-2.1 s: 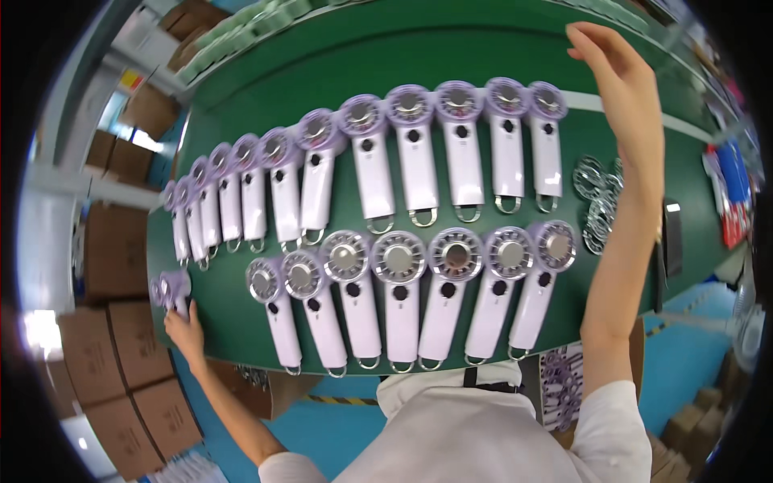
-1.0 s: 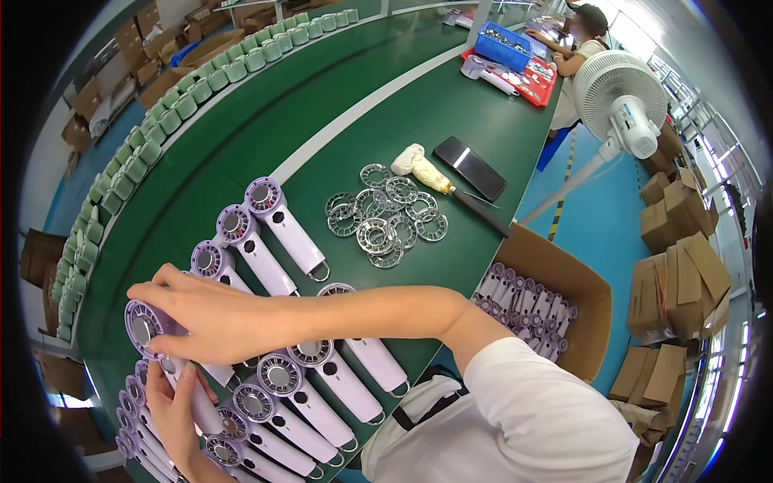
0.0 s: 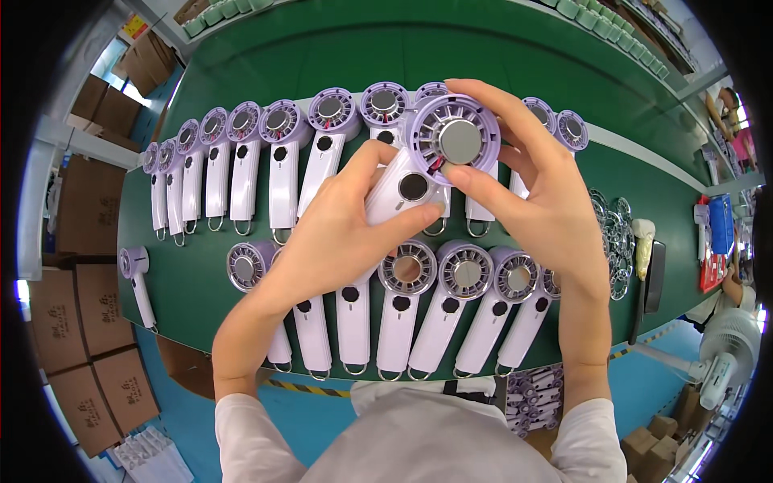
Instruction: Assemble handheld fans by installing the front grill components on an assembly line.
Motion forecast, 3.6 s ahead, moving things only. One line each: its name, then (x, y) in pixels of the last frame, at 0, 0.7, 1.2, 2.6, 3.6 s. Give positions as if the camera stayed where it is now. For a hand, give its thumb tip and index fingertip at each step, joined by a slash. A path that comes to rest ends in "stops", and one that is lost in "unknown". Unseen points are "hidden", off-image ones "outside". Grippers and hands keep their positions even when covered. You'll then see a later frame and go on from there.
lilac handheld fan: (413, 187) (407, 182) (408, 182) (415, 192) (367, 174)
left hand: (431, 212)/(410, 173) (438, 201)/(404, 166) (439, 201)/(406, 168) (438, 209)/(402, 167) (403, 184)/(386, 153)
right hand: (452, 173)/(455, 87) (445, 166)/(447, 81) (449, 169)/(451, 79) (434, 170)/(451, 90) (594, 203)/(602, 194)

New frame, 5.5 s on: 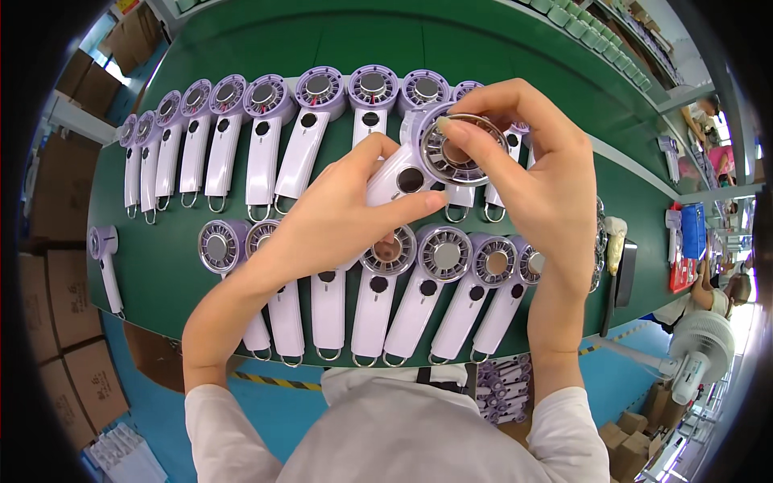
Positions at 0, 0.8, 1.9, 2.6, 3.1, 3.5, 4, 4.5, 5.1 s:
lilac handheld fan: (408, 182) (398, 174) (396, 173) (330, 172) (189, 277) (200, 282) stops
lilac handheld fan: (108, 268) (108, 268) (108, 268) (108, 268) (108, 268) (108, 268) (103, 265) (116, 219) (332, 188)
chrome ring grill: (464, 150) (466, 152) (463, 155) (401, 110) (170, 245) (183, 242) stops
chrome ring grill: hidden hidden hidden hidden hidden (564, 210) (563, 211) (585, 158) (548, 84)
left hand: (441, 199)/(400, 178) (434, 173)/(402, 183) (420, 158)/(400, 172) (364, 210)/(313, 136) (201, 263)/(187, 256) (129, 261)/(127, 255) (109, 259)/(100, 261) (142, 209)/(134, 201) (381, 185)/(357, 164)
right hand: (459, 128)/(461, 116) (446, 130)/(447, 81) (438, 142)/(434, 80) (474, 174)/(473, 58) (510, 101)/(494, 69) (604, 151)/(604, 151) (560, 211)/(565, 196) (583, 168)/(583, 154) (513, 107)/(528, 106)

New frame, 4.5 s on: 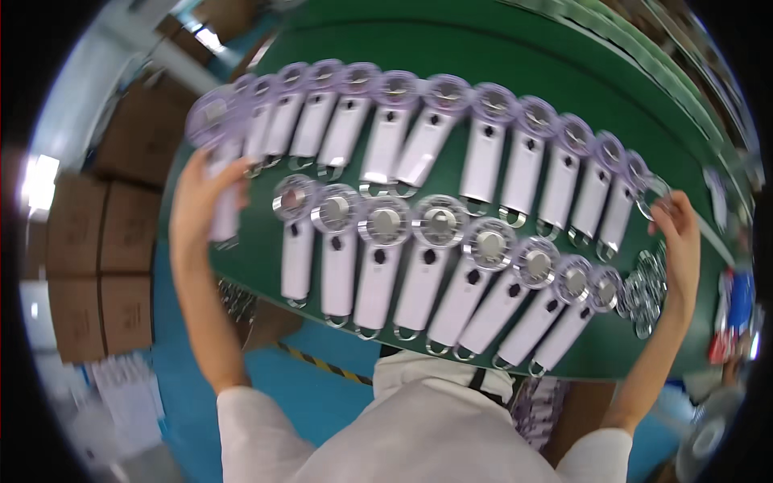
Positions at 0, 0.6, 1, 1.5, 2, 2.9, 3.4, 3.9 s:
lilac handheld fan: (222, 163) (473, 176) (495, 200) (485, 207) (487, 217) (452, 203) (163, 184) (178, 197)
chrome ring grill: (653, 197) (636, 126) (616, 128) (541, 175) (540, 191) (512, 181) (170, 138) (182, 168)
left hand: (243, 165)/(232, 158) (498, 187)/(474, 167) (509, 214)/(483, 188) (501, 221)/(481, 195) (501, 228)/(481, 201) (480, 199)/(461, 192) (205, 168)/(186, 162) (202, 193)/(181, 187)
right hand: (650, 207)/(652, 194) (608, 141)/(618, 142) (602, 139)/(616, 89) (541, 169)/(546, 126) (538, 175)/(542, 153) (511, 218)/(508, 125) (590, 170)/(576, 121) (655, 270)/(650, 256)

